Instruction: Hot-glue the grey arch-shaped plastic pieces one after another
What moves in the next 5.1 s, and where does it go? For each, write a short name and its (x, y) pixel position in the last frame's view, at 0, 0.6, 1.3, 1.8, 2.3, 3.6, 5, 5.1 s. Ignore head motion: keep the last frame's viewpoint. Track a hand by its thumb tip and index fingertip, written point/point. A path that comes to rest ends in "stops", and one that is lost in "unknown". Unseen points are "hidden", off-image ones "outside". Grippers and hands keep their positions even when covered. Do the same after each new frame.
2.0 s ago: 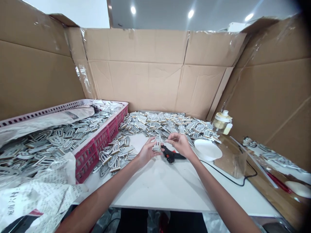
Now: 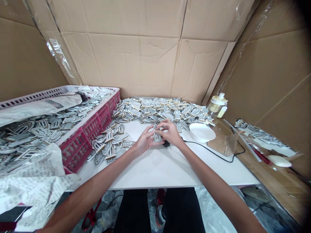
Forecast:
black hot glue gun: (166, 143) (166, 143) (169, 133) (169, 136) (169, 136) (170, 135) (167, 138) (167, 138)
grey arch-shaped plastic piece: (157, 135) (152, 132) (152, 132) (151, 133) (153, 134) (156, 135) (150, 127) (150, 127)
left hand: (157, 131)/(156, 127) (155, 129)/(152, 126) (155, 130)/(151, 128) (156, 130)/(151, 128) (157, 131)/(153, 129) (160, 135)/(158, 131) (154, 128)/(150, 124) (154, 128)/(150, 124)
right hand: (156, 131)/(156, 129) (167, 130)/(166, 126) (180, 139)/(173, 131) (171, 141)/(171, 140) (170, 140)/(171, 140) (172, 139)/(173, 136) (169, 142)/(171, 143) (169, 142)/(171, 142)

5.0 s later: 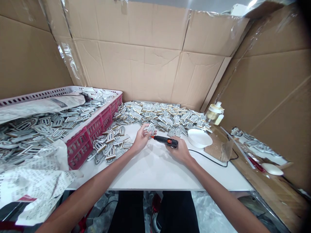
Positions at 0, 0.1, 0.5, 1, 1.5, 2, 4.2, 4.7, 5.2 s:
grey arch-shaped plastic piece: (151, 130) (151, 130) (151, 130) (152, 130) (145, 126) (146, 127) hidden hidden hidden
left hand: (155, 131)/(151, 127) (155, 131)/(151, 127) (155, 132)/(152, 128) (155, 133)/(154, 128) (148, 126)/(145, 123) (145, 125)/(144, 124) (150, 128)/(152, 128) unknown
right hand: (168, 145)/(170, 146) (168, 145)/(170, 146) (168, 144)/(170, 145) (166, 147)/(167, 146) (166, 148)/(166, 143) (171, 146)/(165, 138) (137, 127)/(132, 124) (131, 139)/(129, 133) (130, 132)/(128, 128)

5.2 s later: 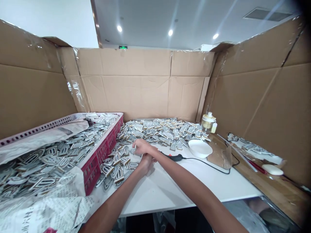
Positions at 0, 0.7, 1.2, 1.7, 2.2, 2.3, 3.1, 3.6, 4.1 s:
grey arch-shaped plastic piece: (133, 150) (156, 149) (157, 150) (157, 151) (157, 150) (157, 150) (159, 151) (158, 151) (160, 154)
small translucent film insert: hidden hidden hidden hidden (195, 137) (195, 135) (163, 144) (165, 145) (161, 150)
left hand: (155, 149)/(157, 148) (154, 149)/(154, 145) (157, 150)/(157, 145) (157, 150)/(156, 144) (157, 150)/(157, 144) (158, 150)/(157, 144) (159, 150)/(160, 143) (159, 151)/(159, 142) (161, 152)/(162, 144)
right hand: (135, 151)/(133, 147) (179, 137)/(177, 137) (198, 150)/(193, 145) (196, 142)/(193, 141) (195, 138)/(196, 136) (193, 135)/(194, 134) (164, 146)/(164, 145) (165, 146)/(164, 143) (162, 151)/(162, 149)

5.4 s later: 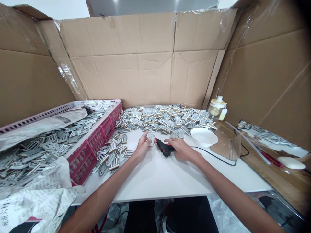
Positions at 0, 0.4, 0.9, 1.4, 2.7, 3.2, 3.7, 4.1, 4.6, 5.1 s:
black hot glue gun: (165, 148) (169, 138) (167, 141) (166, 141) (171, 136) (167, 142) stops
grey arch-shaped plastic piece: (151, 138) (151, 139) (151, 140) (151, 139) (154, 139) (145, 132) (147, 133) stops
left hand: (153, 139)/(151, 132) (154, 140)/(152, 133) (155, 140)/(152, 132) (155, 139)/(152, 132) (155, 140)/(153, 132) (148, 133)/(145, 127) (150, 135)/(147, 129) (151, 135)/(147, 129) (153, 137)/(149, 130) (153, 137)/(150, 130)
right hand: (178, 151)/(166, 143) (171, 143)/(170, 138) (169, 146)/(169, 145) (169, 145)/(169, 144) (173, 142)/(172, 138) (170, 147)/(173, 148) (169, 147)/(173, 148) (169, 146)/(174, 147) (169, 146)/(174, 147) (169, 146)/(170, 145)

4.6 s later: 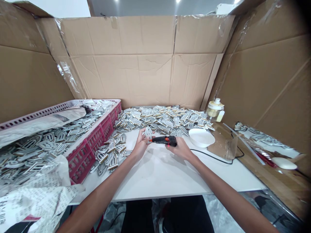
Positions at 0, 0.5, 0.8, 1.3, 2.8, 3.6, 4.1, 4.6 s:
black hot glue gun: (165, 140) (165, 140) (166, 139) (167, 138) (159, 146) (167, 149) stops
grey arch-shaped plastic piece: (148, 133) (148, 134) (149, 134) (151, 135) (148, 135) (155, 116) hidden hidden
left hand: (152, 136)/(148, 130) (153, 137)/(149, 130) (153, 137)/(149, 130) (154, 137)/(152, 131) (146, 131)/(150, 129) (141, 129)/(145, 124) (147, 133)/(147, 131) unknown
right hand: (168, 146)/(172, 147) (167, 146)/(169, 145) (167, 145)/(168, 144) (168, 148)/(169, 149) (157, 148)/(156, 139) (157, 122)/(160, 122) (157, 111)/(159, 111) (108, 148)/(114, 144)

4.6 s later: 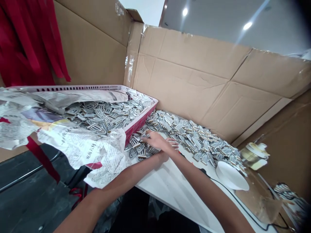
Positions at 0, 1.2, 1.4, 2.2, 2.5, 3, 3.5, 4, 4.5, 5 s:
grey arch-shaped plastic piece: hidden (175, 146) (176, 147) (179, 147) (180, 147) (180, 147) (179, 148) (181, 149) (184, 153) (184, 153)
small translucent film insert: hidden hidden hidden (226, 155) (200, 141) (206, 145) (212, 148) (197, 146) (188, 151) (186, 152)
right hand: (143, 138)/(146, 137) (219, 155)/(218, 151) (226, 173)/(223, 167) (228, 158)/(226, 153) (202, 143)/(201, 140) (230, 168)/(234, 167) (213, 147)/(210, 147) (198, 146)/(194, 145) (190, 149)/(187, 148) (187, 149)/(185, 148)

